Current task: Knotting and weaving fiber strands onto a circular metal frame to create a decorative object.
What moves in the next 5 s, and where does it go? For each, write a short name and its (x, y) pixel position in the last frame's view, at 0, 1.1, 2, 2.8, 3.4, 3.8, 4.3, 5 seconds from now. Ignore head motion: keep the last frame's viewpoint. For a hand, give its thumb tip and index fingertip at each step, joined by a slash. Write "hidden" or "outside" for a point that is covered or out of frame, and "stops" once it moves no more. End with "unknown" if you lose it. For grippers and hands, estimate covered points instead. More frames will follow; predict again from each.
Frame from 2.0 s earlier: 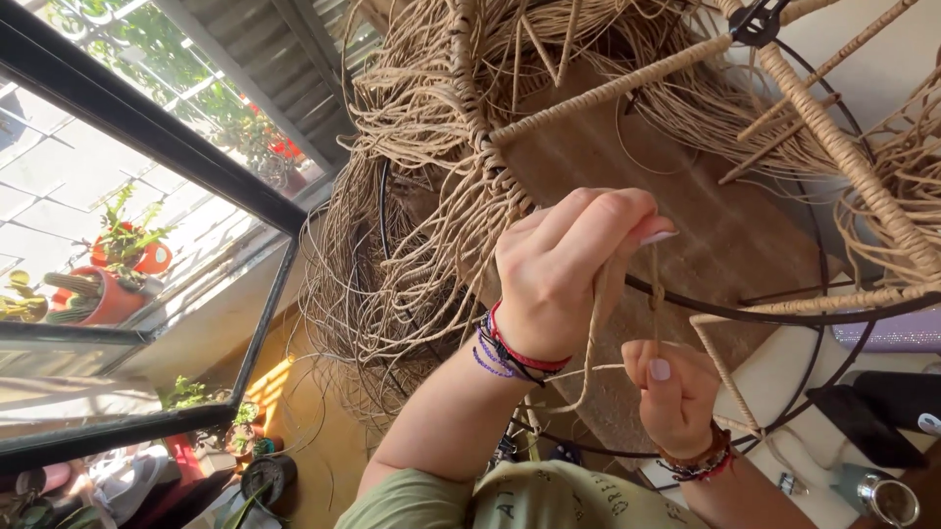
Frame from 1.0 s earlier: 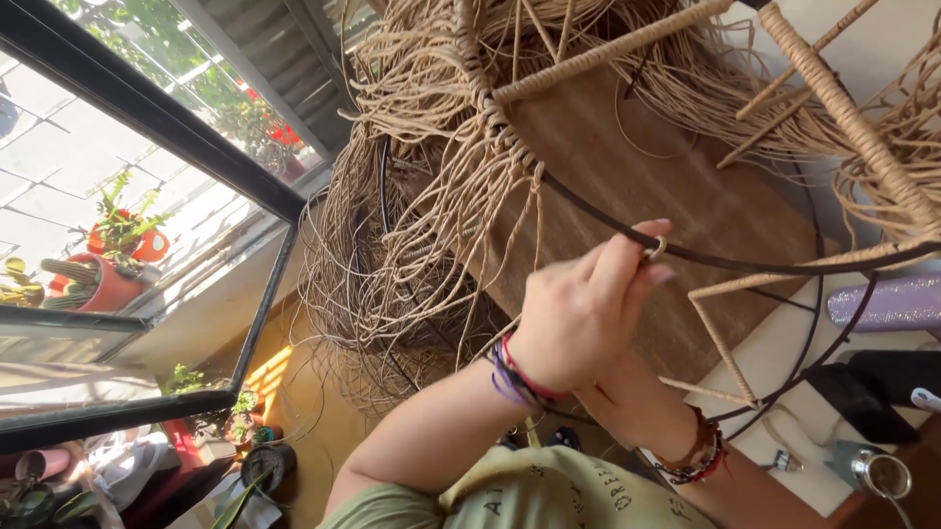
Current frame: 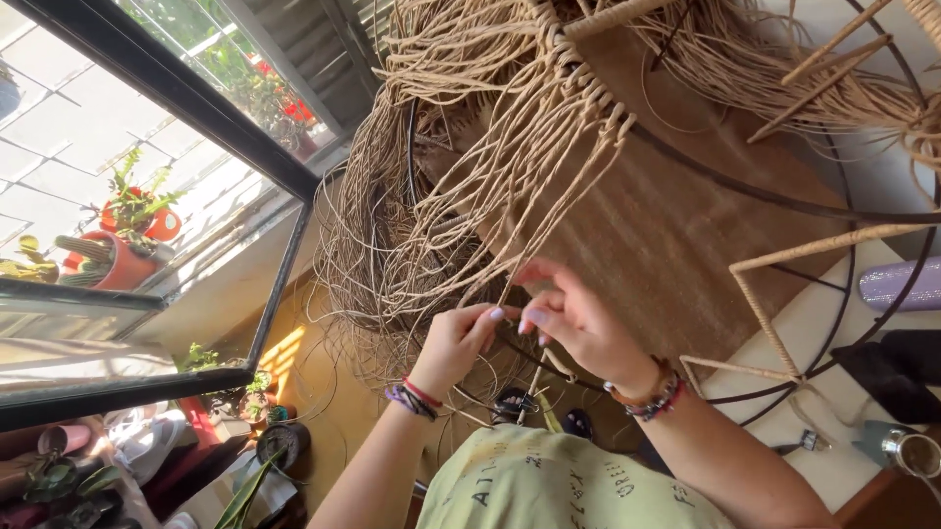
left hand: (503, 310)/(510, 338) outside outside outside outside outside outside outside
right hand: (533, 311)/(523, 261) outside outside outside outside outside outside outside

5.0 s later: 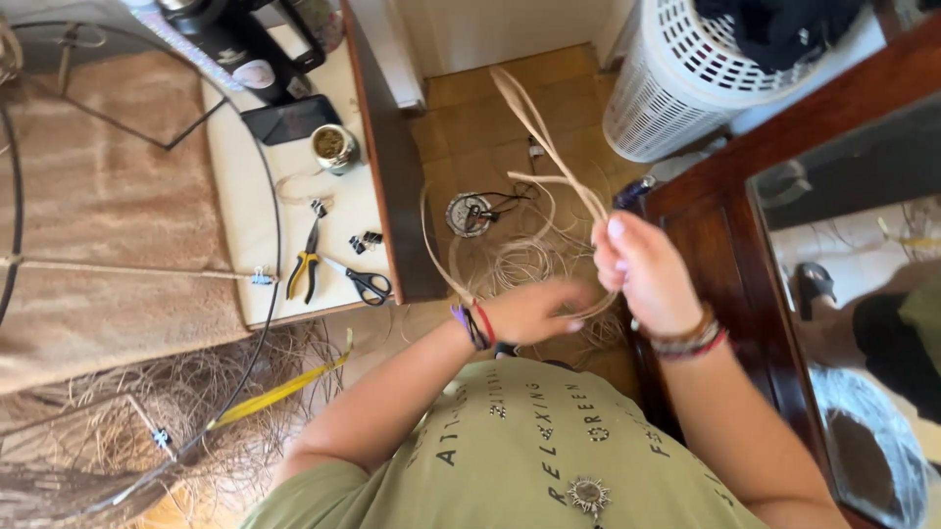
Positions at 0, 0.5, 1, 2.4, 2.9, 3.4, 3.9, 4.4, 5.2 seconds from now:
long curly beige fiber strand: (591, 209) (574, 230) (582, 274) (597, 248) (602, 233) (588, 212) (592, 217) (591, 210) (593, 219)
left hand: (585, 324)/(595, 304) (565, 259)/(572, 271) (515, 198)/(530, 209) (574, 246)/(583, 239) (567, 235)/(561, 240) (580, 237)/(575, 239) (485, 206)/(480, 216) (549, 207)/(525, 217) (594, 239)/(589, 230)
right hand: (612, 222)/(590, 238) (612, 223)/(567, 200) (593, 258)/(568, 272) (611, 247)/(593, 266) (619, 220)/(614, 216) (600, 221)/(591, 202) (651, 233)/(637, 241) (631, 221)/(614, 219) (599, 231)/(586, 221)

